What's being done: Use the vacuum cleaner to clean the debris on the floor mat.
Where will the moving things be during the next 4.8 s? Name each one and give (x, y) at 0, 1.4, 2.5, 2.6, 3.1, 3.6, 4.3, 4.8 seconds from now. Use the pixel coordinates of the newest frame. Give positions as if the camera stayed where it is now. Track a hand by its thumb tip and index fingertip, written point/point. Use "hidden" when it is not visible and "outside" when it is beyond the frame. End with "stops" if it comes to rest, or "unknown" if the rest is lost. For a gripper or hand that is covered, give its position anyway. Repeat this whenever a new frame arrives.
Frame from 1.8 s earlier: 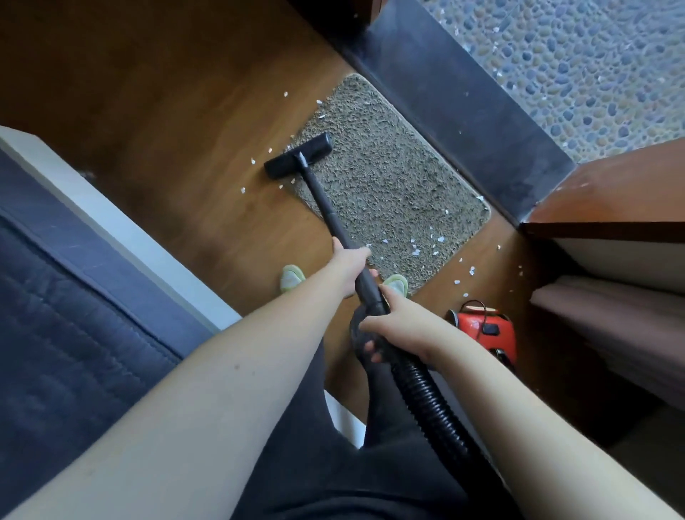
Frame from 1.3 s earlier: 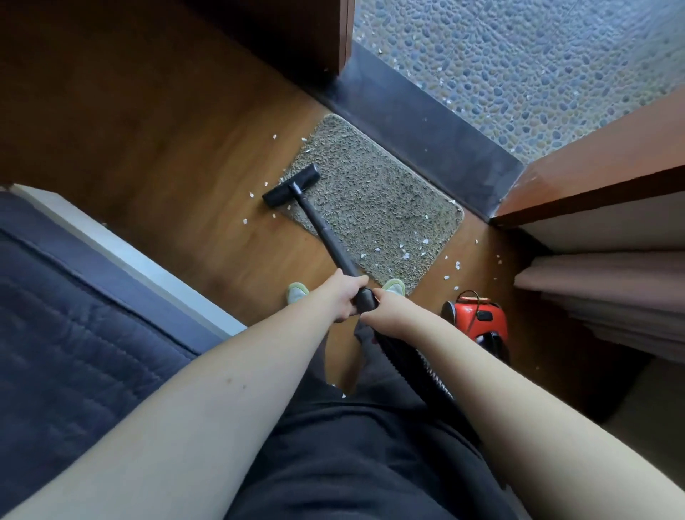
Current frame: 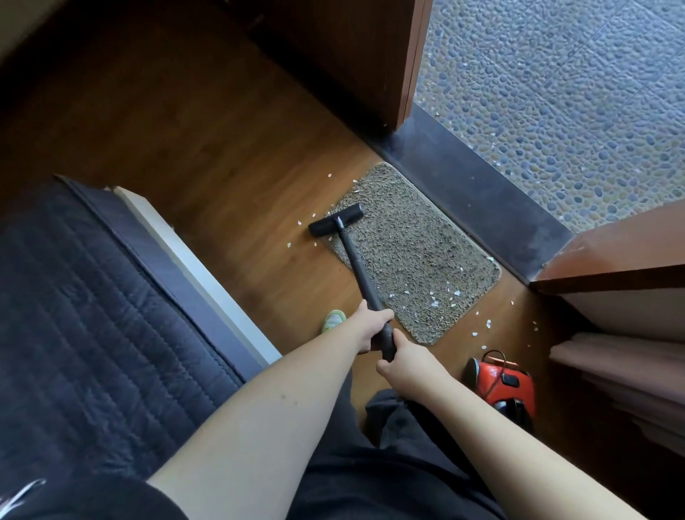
vacuum cleaner with black wand and floor nozzle: (363, 279) (359, 254) (364, 279) (362, 282) (332, 262) (336, 247) (360, 281) (375, 310)
left hand: (393, 314)/(373, 306) (393, 295)/(367, 280) (398, 322)/(370, 302) (397, 327)/(368, 307) (369, 300)/(346, 287) (366, 280)/(350, 275) (395, 311)/(375, 305) (414, 339)/(386, 328)
right hand: (381, 359)/(386, 346) (378, 340)/(381, 318) (377, 369)/(378, 345) (374, 375)/(376, 350) (346, 343)/(351, 323) (342, 316)/(348, 308) (381, 358)/(383, 345) (405, 397)/(405, 382)

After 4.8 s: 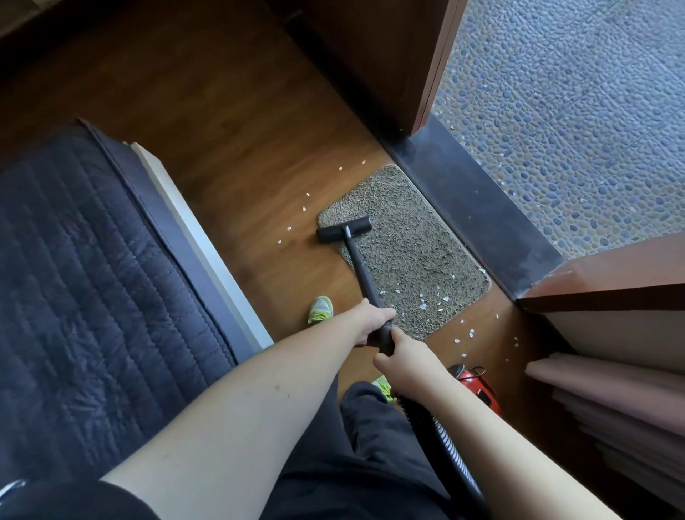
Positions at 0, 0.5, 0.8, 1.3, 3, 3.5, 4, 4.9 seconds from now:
vacuum cleaner with black wand and floor nozzle: (365, 279) (370, 299) (368, 315) (343, 317) (276, 215) (285, 207) (308, 190) (353, 163)
left hand: (398, 313)/(373, 304) (402, 335)/(373, 323) (402, 347)/(385, 344) (381, 350)/(355, 341) unknown
right hand: (381, 355)/(384, 344) (393, 380)/(394, 365) (390, 396)/(393, 384) (369, 402)/(371, 384) (289, 287)/(297, 272) (284, 265)/(293, 255) (305, 245)/(313, 237) (351, 216)/(362, 207)

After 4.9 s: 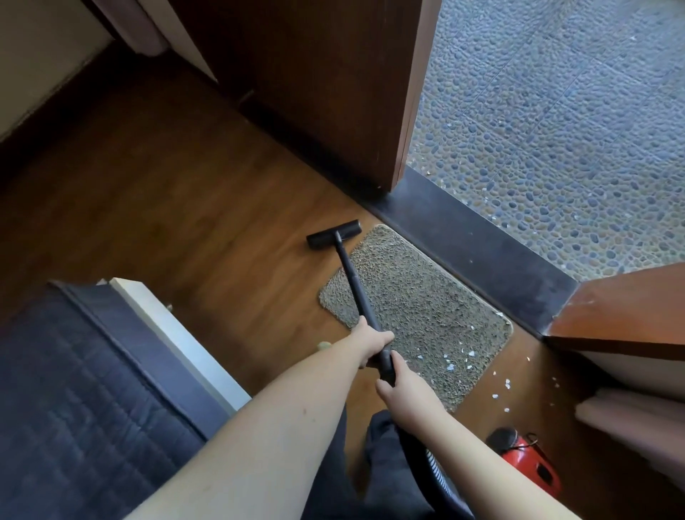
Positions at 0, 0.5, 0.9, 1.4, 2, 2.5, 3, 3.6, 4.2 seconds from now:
vacuum cleaner with black wand and floor nozzle: (359, 295) (335, 273) (324, 279) (316, 308) (319, 340) (380, 346) (431, 387) (389, 386) (360, 355)
left hand: (396, 334)/(372, 324) (361, 321)/(340, 303) (354, 328)/(336, 311) (339, 351)/(326, 336) (345, 382)/(332, 363) (380, 389)/(370, 360) (399, 421)/(410, 381) (339, 406)/(368, 375) (298, 365)/(336, 343)
right hand: (379, 379)/(385, 354) (328, 349)/(344, 329) (315, 362)/(324, 341) (304, 393)/(312, 375) (310, 431)/(319, 410) (339, 432)/(351, 415) (377, 427)/(362, 419) (364, 442)/(362, 428) (341, 363)/(339, 367)

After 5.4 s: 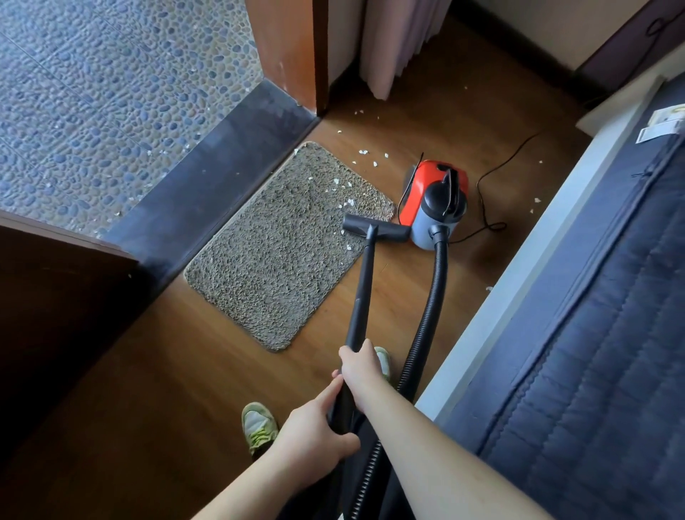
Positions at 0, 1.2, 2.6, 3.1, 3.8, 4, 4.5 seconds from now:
vacuum cleaner with black wand and floor nozzle: (361, 306) (308, 323) (286, 354) (298, 313) (287, 347) (279, 362) (282, 375)
left hand: (355, 437)/(347, 363) (301, 424)/(293, 364) (264, 485)/(264, 417) (285, 409)/(284, 355) (270, 473)/(270, 408) (261, 497)/(262, 427) outside/(264, 443)
right hand: (346, 351)/(351, 349) (293, 347)/(301, 348) (281, 388)/(291, 383) (294, 332)/(302, 332) (280, 378)/(289, 376) (273, 393)/(282, 391) (276, 406)/(285, 404)

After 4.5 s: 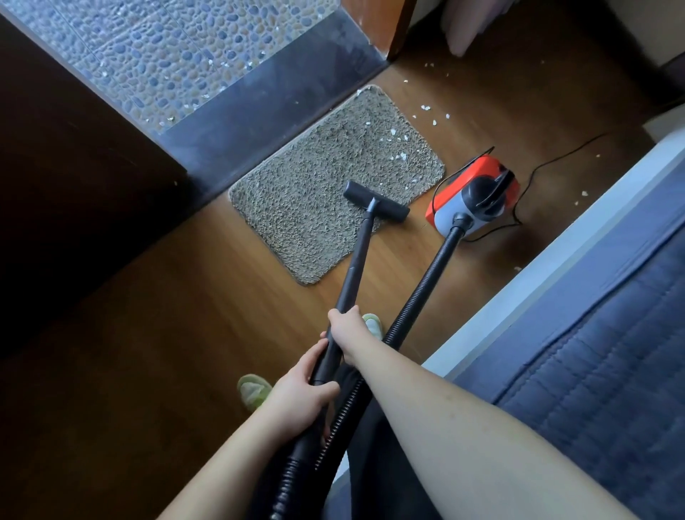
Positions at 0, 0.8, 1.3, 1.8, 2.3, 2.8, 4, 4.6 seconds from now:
vacuum cleaner with black wand and floor nozzle: (351, 282) (352, 274) (354, 285) (314, 320) (323, 308) (340, 281) (324, 283) (308, 310)
left hand: (339, 388)/(334, 332) (339, 363)/(337, 313) (329, 377)/(333, 328) (288, 420)/(293, 365) (298, 402)/(304, 350) (321, 369)/(323, 321) (298, 371)/(303, 323) (276, 420)/(280, 362)
right hand: (334, 312)/(339, 314) (333, 293)/(341, 296) (331, 306)/(338, 310) (301, 336)/(310, 337) (313, 325)/(320, 327) (321, 298)/(330, 303) (309, 302)/(313, 304) (288, 337)/(300, 334)

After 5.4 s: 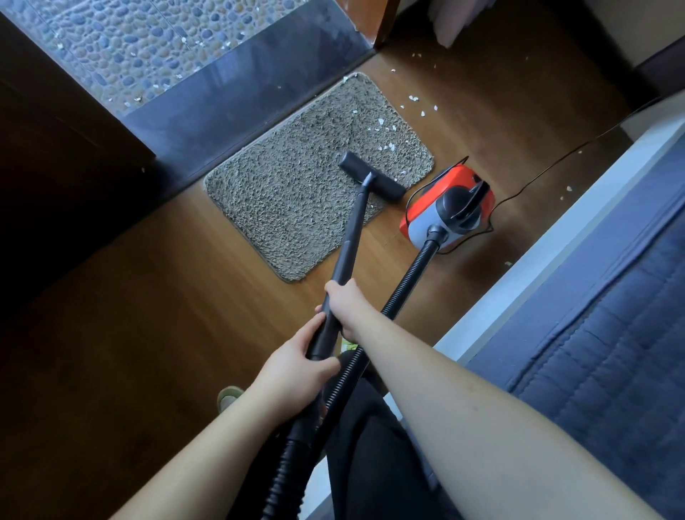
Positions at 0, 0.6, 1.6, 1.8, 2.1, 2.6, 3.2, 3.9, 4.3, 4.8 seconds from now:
vacuum cleaner with black wand and floor nozzle: (346, 259) (331, 291) (329, 291) (334, 286) (350, 274) (364, 238) (311, 311) (346, 256) (375, 208) (383, 184)
left hand: (334, 361)/(333, 307) (310, 407)/(309, 346) (300, 414)/(302, 350) (314, 398)/(313, 338) (343, 387)/(335, 328) (355, 334)/(351, 280) (284, 448)/(279, 380) (336, 356)/(333, 299) (373, 296)/(366, 249) (389, 254)/(376, 217)
right hand: (328, 286)/(331, 290) (313, 321)/(319, 321) (306, 322)/(311, 325) (316, 315)/(319, 318) (336, 307)/(338, 310) (347, 265)/(351, 271) (283, 353)/(299, 351) (324, 279)/(332, 280) (349, 235)/(358, 241) (365, 207)/(369, 216)

